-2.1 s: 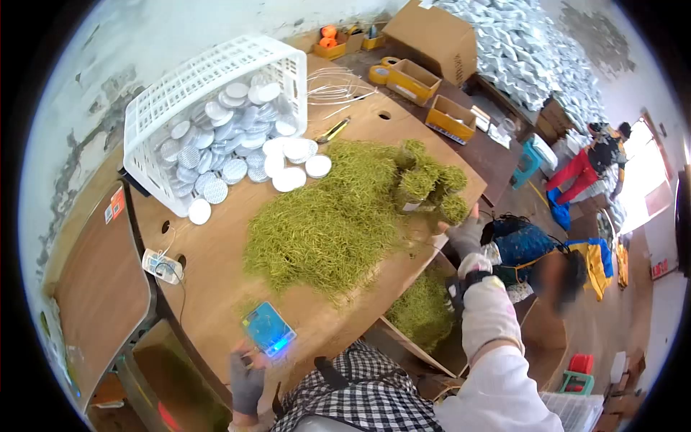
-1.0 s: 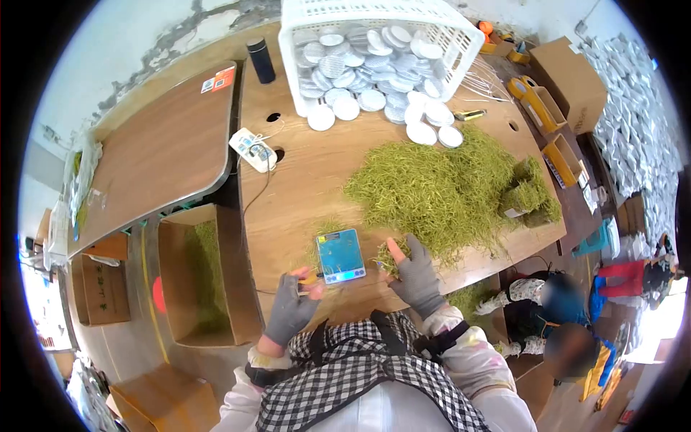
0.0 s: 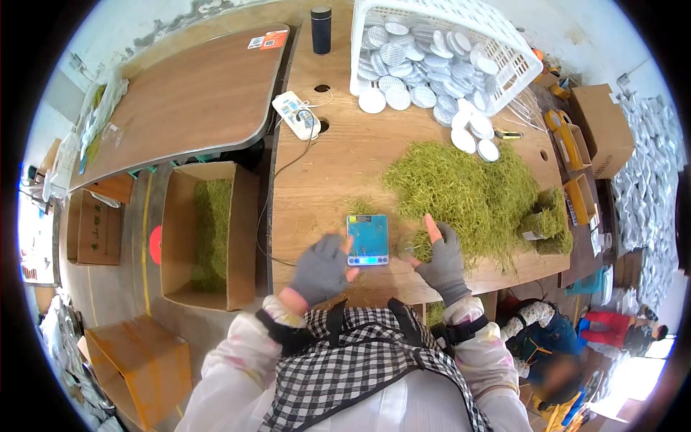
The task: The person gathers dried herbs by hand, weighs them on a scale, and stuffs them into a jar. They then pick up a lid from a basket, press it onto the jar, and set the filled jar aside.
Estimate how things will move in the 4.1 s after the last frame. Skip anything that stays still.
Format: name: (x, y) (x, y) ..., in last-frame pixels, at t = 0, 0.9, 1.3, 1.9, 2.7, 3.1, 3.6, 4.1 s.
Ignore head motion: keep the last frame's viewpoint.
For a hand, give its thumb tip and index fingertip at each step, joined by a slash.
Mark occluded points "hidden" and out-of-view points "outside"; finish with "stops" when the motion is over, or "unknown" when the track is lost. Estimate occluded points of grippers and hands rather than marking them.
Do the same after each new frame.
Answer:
clear labeled jar of herbs: (421, 244) (372, 228) (378, 220) (378, 220) (378, 220) (391, 216) stops
left hand: (356, 271)/(347, 238) (351, 263)/(328, 225) (354, 263)/(341, 229) (356, 256)/(344, 225) (361, 245)/(341, 208) (383, 231)/(374, 196) (384, 226)/(389, 203) (382, 225)/(388, 208)
right hand: (409, 255)/(429, 214) (373, 243)/(388, 192) (383, 251)/(410, 189) (406, 283)/(410, 275) (409, 251)/(416, 241) (391, 238)/(408, 202) (406, 230)/(409, 220) (430, 216)/(439, 198)

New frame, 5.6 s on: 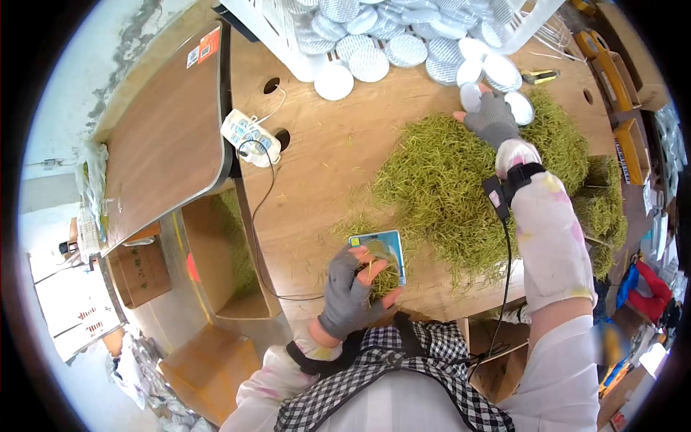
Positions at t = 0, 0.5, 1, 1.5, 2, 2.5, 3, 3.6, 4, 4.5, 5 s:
clear labeled jar of herbs: (379, 272) (377, 272) (378, 278) (376, 284) (377, 281) (368, 277) (369, 277) (369, 277) (369, 277) (370, 281) (364, 278)
round silver lid: (472, 98) (477, 94) (433, 280) (423, 299) (380, 288) (381, 285) (390, 293) (445, 295) (428, 295) (385, 295) (348, 302)
left hand: (393, 288)/(382, 260) (394, 288)/(391, 256) (395, 289)/(390, 266) (391, 289)/(382, 278) (392, 297)/(357, 265) (375, 309)/(328, 267) (340, 309)/(313, 261) (342, 303)/(297, 259) (368, 306)/(327, 246) (373, 312)/(349, 252) (370, 305)/(336, 250)
right hand: (459, 112)/(482, 86) (461, 107)/(489, 80) (439, 263)/(440, 230) (440, 288)/(445, 278) (389, 282)/(396, 256) (389, 280)/(397, 253) (400, 277)/(399, 257) (466, 270)/(448, 262) (447, 271)/(432, 257) (395, 276)/(394, 256) (350, 295)/(376, 256)

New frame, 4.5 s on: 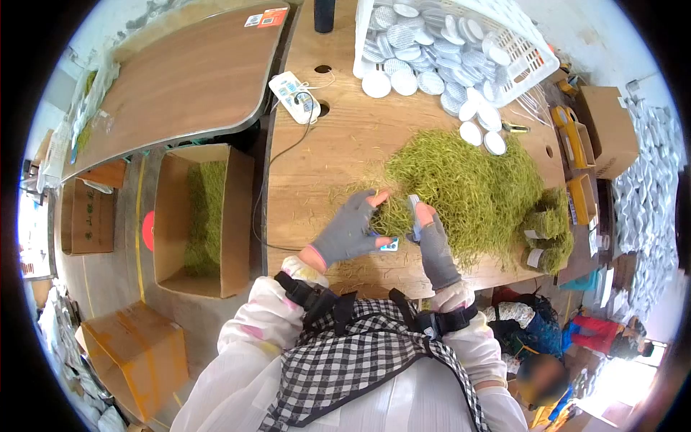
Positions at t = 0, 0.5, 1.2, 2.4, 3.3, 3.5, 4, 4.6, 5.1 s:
clear labeled jar of herbs: (390, 217) (383, 216) (375, 220) (428, 242) (442, 246) (436, 246) (419, 264) (396, 234) (382, 254)
round silver lid: (415, 214) (394, 207) (384, 216) (484, 235) (496, 247) (491, 248) (482, 267) (452, 241) (422, 241)
left hand: (389, 243)/(382, 187) (386, 239)/(368, 185) (386, 235)/(381, 198) (417, 276)/(393, 205) (441, 276)/(415, 196) (430, 281)/(408, 202) (410, 286)/(384, 216) (386, 237)/(371, 192) (370, 268)/(372, 237)
right hand: (421, 203)/(411, 200) (381, 215)/(410, 185) (375, 231)/(387, 190) (497, 222)/(461, 182) (511, 235)/(496, 186) (529, 214)/(496, 178) (507, 248)/(475, 200) (478, 244)/(468, 201) (426, 298)/(466, 247)

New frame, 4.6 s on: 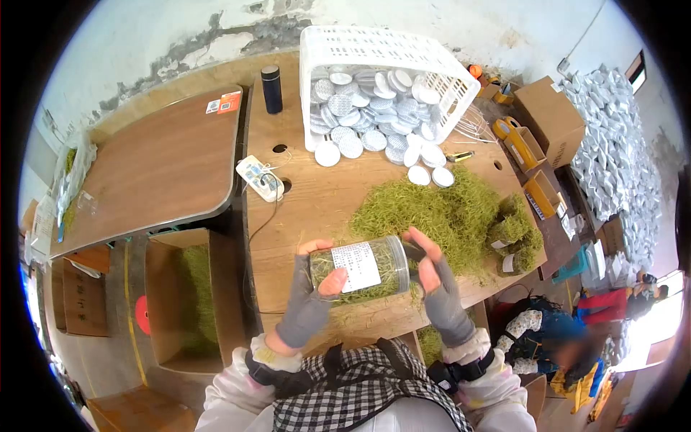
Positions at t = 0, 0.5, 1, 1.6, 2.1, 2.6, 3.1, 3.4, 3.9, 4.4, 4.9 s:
clear labeled jar of herbs: (357, 271) (353, 292) (419, 322) outside hidden hidden hidden hidden hidden hidden hidden
round silver lid: (401, 265) (381, 273) (442, 313) hidden hidden hidden hidden hidden hidden hidden hidden
clear labeled jar of herbs: (517, 261) (517, 261) (517, 261) (517, 261) (517, 261) (525, 248) (495, 269) (406, 298) (414, 261) (407, 278) (415, 296)
left hand: (347, 273)/(331, 244) (344, 302)/(342, 280) (401, 317)/(393, 297) (432, 312)/(421, 315) (383, 286)/(367, 267) (353, 312)/(335, 290) (353, 308)/(326, 290) (342, 311)/(315, 291) (322, 336)/(307, 327) (345, 338)/(335, 332) (371, 343)/(374, 320)
right hand: (422, 261)/(409, 233) (396, 316)/(415, 267) (454, 303)/(440, 282) outside (495, 362)/(519, 352) (514, 260)/(535, 245) (496, 273)/(510, 245) (408, 308)/(408, 277) (409, 273)/(413, 243) (402, 288)/(398, 261) (414, 306)/(420, 273)

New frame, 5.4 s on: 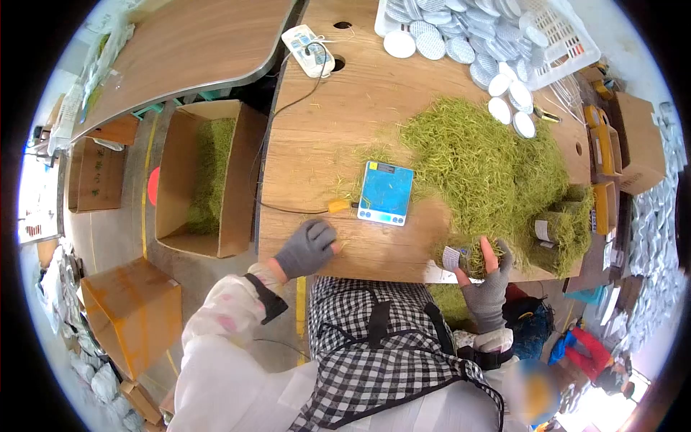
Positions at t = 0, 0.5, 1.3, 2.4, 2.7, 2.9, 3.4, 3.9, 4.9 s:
clear labeled jar of herbs: (465, 258) (460, 248) (456, 242) (459, 209) (450, 191) (455, 204) (439, 229) (402, 189) (407, 185)
left hand: (331, 250)/(335, 242) (334, 229)/(326, 220) (375, 156)/(380, 138) (404, 149)/(408, 128) (360, 205)/(360, 154) (356, 222)/(374, 162) (372, 224)/(384, 160) (310, 223)/(287, 164) (353, 226)/(353, 196)
right hand: (459, 271)/(485, 237) (457, 261)/(483, 226) (453, 249)/(483, 217) (457, 208)/(489, 178) (441, 202)/(459, 168) (450, 211)/(481, 178) (430, 239)/(471, 205) (386, 205)/(402, 159) (400, 256)/(393, 228)

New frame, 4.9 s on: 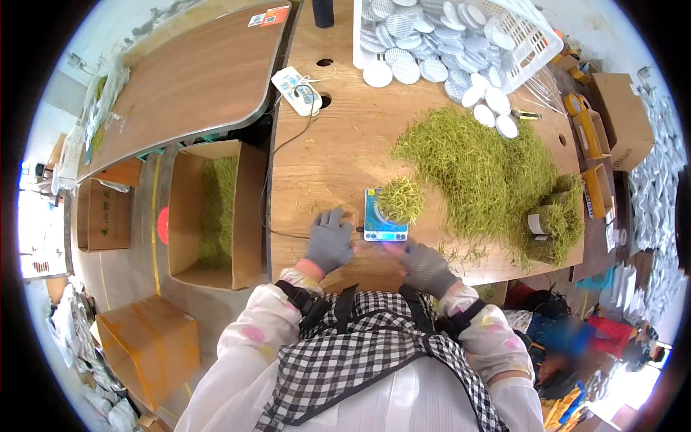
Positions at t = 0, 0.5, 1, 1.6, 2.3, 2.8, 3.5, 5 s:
handful of dried green herbs: hidden hidden (473, 222) (464, 212) (415, 201) hidden hidden hidden
left hand: (355, 245)/(352, 218) (362, 233)/(359, 219) (365, 237)/(360, 211) (401, 230)/(379, 172) (402, 226)/(406, 184) (403, 223)/(411, 189) (408, 229)/(399, 178) (377, 184)/(367, 149)
right hand: (400, 267)/(390, 243) (438, 261)/(447, 243) (469, 226)/(483, 216) (465, 223)/(475, 214) (419, 213)/(425, 203) (417, 214)/(421, 211) (418, 210)/(418, 189) (487, 113)/(491, 117)

